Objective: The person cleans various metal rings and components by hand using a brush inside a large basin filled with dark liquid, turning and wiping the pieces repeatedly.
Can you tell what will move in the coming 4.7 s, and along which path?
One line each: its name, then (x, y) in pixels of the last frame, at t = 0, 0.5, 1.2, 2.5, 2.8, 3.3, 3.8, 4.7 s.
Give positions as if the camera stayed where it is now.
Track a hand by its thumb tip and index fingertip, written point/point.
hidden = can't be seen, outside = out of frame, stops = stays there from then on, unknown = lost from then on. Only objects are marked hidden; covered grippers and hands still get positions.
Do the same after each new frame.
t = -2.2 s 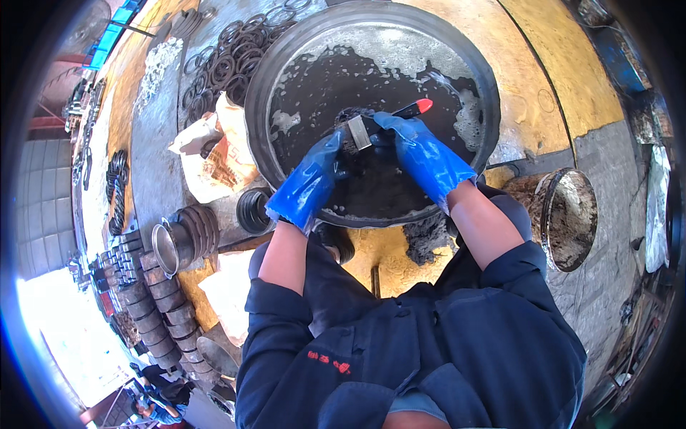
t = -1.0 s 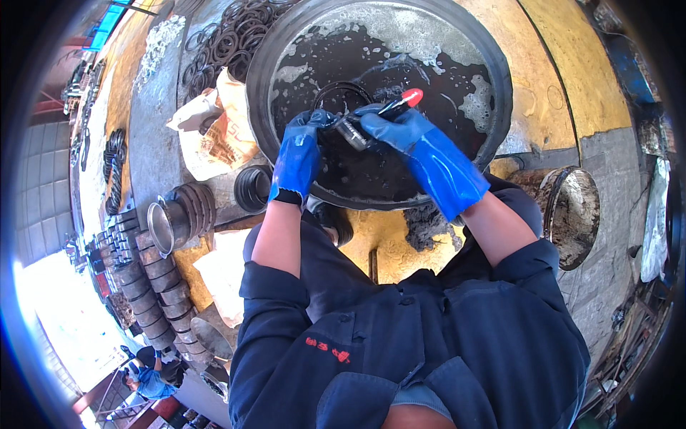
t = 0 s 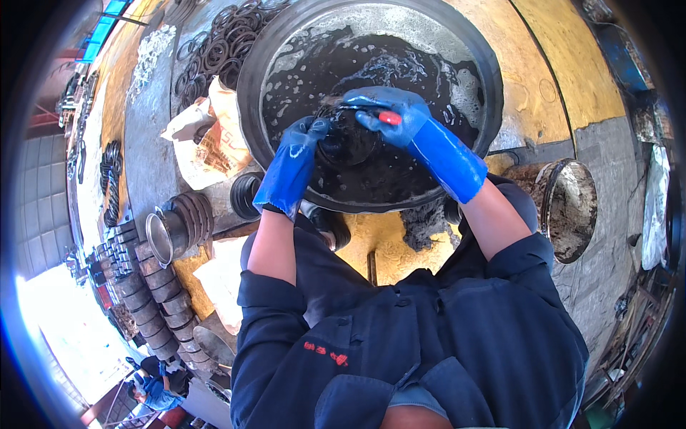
black brush with red-tipped handle: (364, 112) (384, 122) (384, 114) (384, 120) (369, 107) (404, 109) (389, 92) (373, 122)
dark metal ring: (346, 134) (332, 116) (345, 110) (329, 114) (341, 116) stops
left hand: (324, 123)/(332, 129) (317, 111)/(322, 112) (328, 116)/(316, 98) (324, 112)/(325, 105) (343, 134)/(347, 115) (324, 113)/(327, 99) (326, 112)/(330, 102) (328, 108)/(332, 99)
right hand: (360, 115)/(353, 97) (374, 122)/(377, 121) (378, 124)/(382, 117) (376, 115)/(373, 110) (361, 107)/(354, 100) (396, 102)/(397, 104) (378, 96)/(377, 86) (369, 129)/(371, 116)

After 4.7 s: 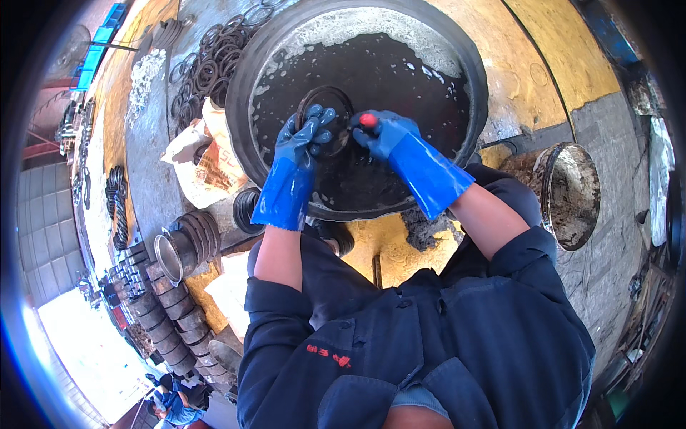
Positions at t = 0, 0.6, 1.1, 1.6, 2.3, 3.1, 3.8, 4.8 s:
black brush with red-tipped handle: (361, 128) (374, 119) (403, 89) (414, 76) (411, 79) (442, 75) (435, 72) (378, 99)
dark metal ring: (325, 121) (330, 122) (323, 120) (356, 132) (209, 61) hidden hidden hidden
dark metal ring: hidden hidden hidden hidden hidden hidden (395, 121) (337, 133)
left hand: (314, 120)/(318, 110) (322, 122)/(326, 113) (311, 117)/(327, 116) (375, 166)/(373, 157) (236, 62)/(225, 43) (386, 128)/(369, 106) (401, 150)/(402, 135) (329, 144)/(328, 139)
right hand: (358, 135)/(359, 122) (360, 126)/(362, 125) (391, 90)/(390, 87) (404, 73)/(404, 74) (410, 71)/(410, 68) (435, 71)/(433, 69) (424, 68)/(424, 70) (366, 95)/(362, 102)

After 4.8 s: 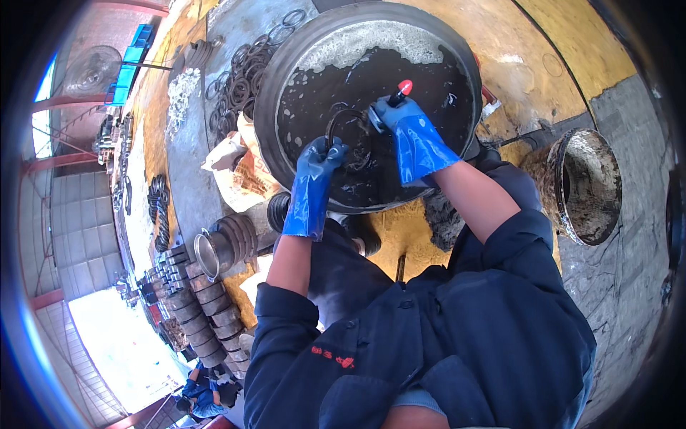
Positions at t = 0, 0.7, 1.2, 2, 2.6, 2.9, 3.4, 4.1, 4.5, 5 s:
black brush with red-tipped handle: (388, 106) (381, 105) (361, 106) (385, 127) (394, 120) (356, 119) (376, 130) (372, 139) (364, 143) (363, 140)
dark metal ring: (349, 138) (347, 137) (338, 136) (339, 118) (355, 138) (341, 145) (335, 136) (348, 132) (346, 134) (340, 133)
left hand: (342, 148)/(342, 144) (337, 146)/(338, 141) (324, 146)/(324, 140) (322, 139)/(322, 130) (346, 140)/(349, 136) (325, 132)/(331, 129) (320, 130)/(322, 125) (335, 130)/(339, 122) (333, 131)/(337, 122) (327, 133)/(329, 122)
right hand: (376, 103)/(375, 110) (369, 103)/(367, 106) (355, 112)/(352, 101) (368, 122)/(373, 126) (389, 120)/(390, 112) (356, 121)/(348, 116) (366, 133)/(371, 134) (365, 138)/(364, 140) (364, 153)/(367, 145) (355, 141)/(355, 143)

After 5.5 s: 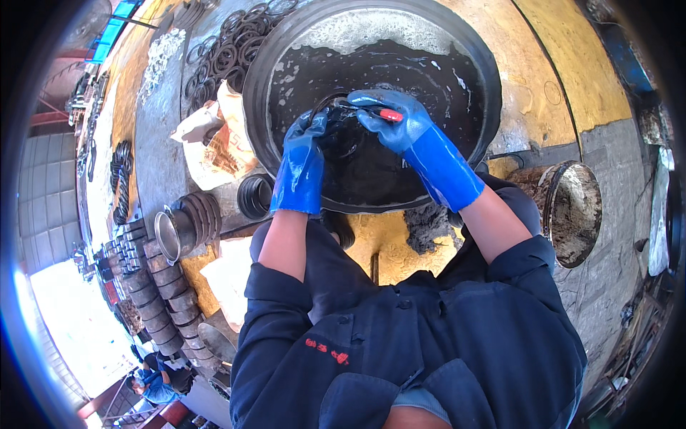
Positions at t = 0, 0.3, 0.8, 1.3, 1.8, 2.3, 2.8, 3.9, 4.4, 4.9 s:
black brush with red-tipped handle: (368, 110) (384, 100) (385, 117) (390, 124) (375, 133) (362, 117) (378, 129) (425, 105) (440, 95) (403, 120)
dark metal ring: (338, 125) (338, 122) (334, 115) (338, 109) (361, 132) (345, 138) (327, 114) (348, 105) (383, 113) (363, 128)
left hand: (323, 116)/(328, 110) (319, 112)/(324, 107) (315, 109)/(321, 102) (298, 110)/(313, 98) (363, 143)/(365, 125) (335, 122)/(339, 113) (312, 110)/(313, 101) (347, 101)/(348, 96) (376, 118)/(376, 109) (358, 133)/(352, 108)
right hand: (363, 115)/(355, 102) (374, 107)/(371, 94) (377, 117)/(377, 117) (376, 118)/(375, 123) (385, 137)/(382, 124) (358, 122)/(348, 108) (371, 126)/(370, 124) (410, 116)/(407, 101) (425, 115)/(426, 110) (394, 122)/(401, 129)

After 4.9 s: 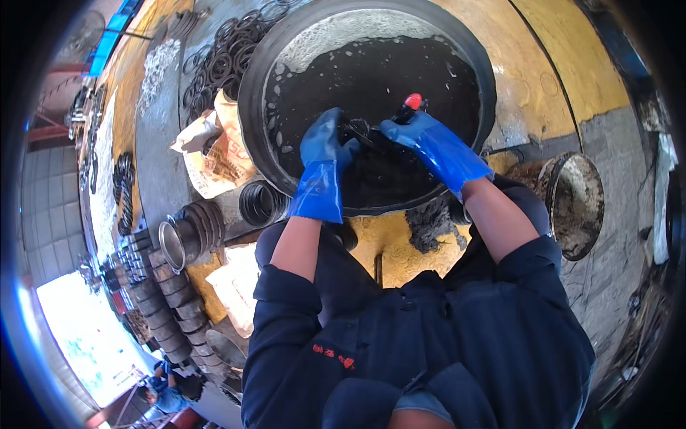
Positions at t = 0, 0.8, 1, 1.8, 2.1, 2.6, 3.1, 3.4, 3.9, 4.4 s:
black brush with red-tipped handle: (393, 122) (373, 127) (382, 109) (396, 105) (371, 123) (381, 135) (379, 94) (394, 116) (363, 122) (387, 119)
dark metal ring: (355, 133) (355, 138) (357, 136) (350, 134) (349, 142) (351, 144) (350, 133) (334, 123) (341, 124) (346, 119)
left hand: (350, 138)/(342, 114) (359, 160)/(363, 151) (358, 149)/(360, 142) (348, 147)/(349, 142) (340, 140)/(349, 136) (322, 132)/(332, 135) (335, 134)/(339, 135) (320, 130)/(321, 131) (331, 129)/(331, 132) (336, 129)/(334, 126)
right hand: (385, 125)/(392, 131) (363, 132)/(359, 134) (376, 106)/(375, 108) (386, 104)/(385, 108) (367, 115)/(359, 123) (376, 142)/(377, 132) (369, 92)/(365, 92) (388, 110)/(387, 114) (367, 125)/(364, 111) (374, 122)/(378, 121)

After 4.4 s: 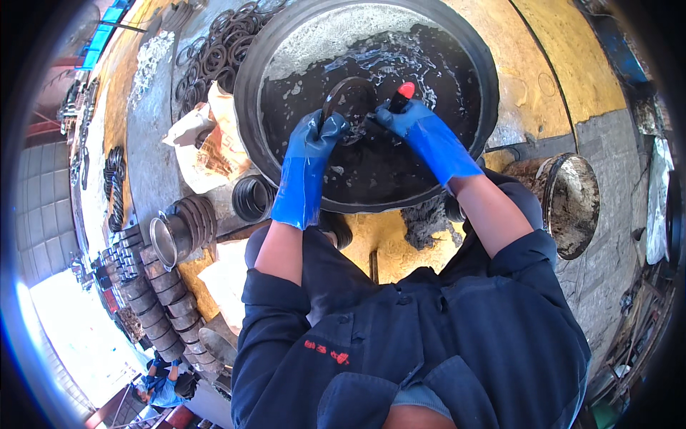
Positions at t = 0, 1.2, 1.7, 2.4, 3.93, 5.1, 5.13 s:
black brush with red-tipped handle: (389, 112) (387, 117) (378, 101) (430, 115) (432, 127) (418, 141) (419, 141)
dark metal ring: (348, 110) (356, 123) (342, 106) (331, 85) (360, 111) (332, 137) (337, 138)
left hand: (338, 120)/(335, 118) (339, 134)/(336, 124) (330, 118)/(325, 112) (322, 98)/(320, 100) (351, 124)/(352, 123) (317, 116)/(320, 109) (322, 117)/(323, 110)
right hand: (376, 114)/(379, 114) (391, 119)/(393, 107) (376, 107)/(371, 97) (420, 123)/(416, 111) (418, 131)/(425, 124) (409, 142)/(414, 127) (408, 141)/(413, 127)

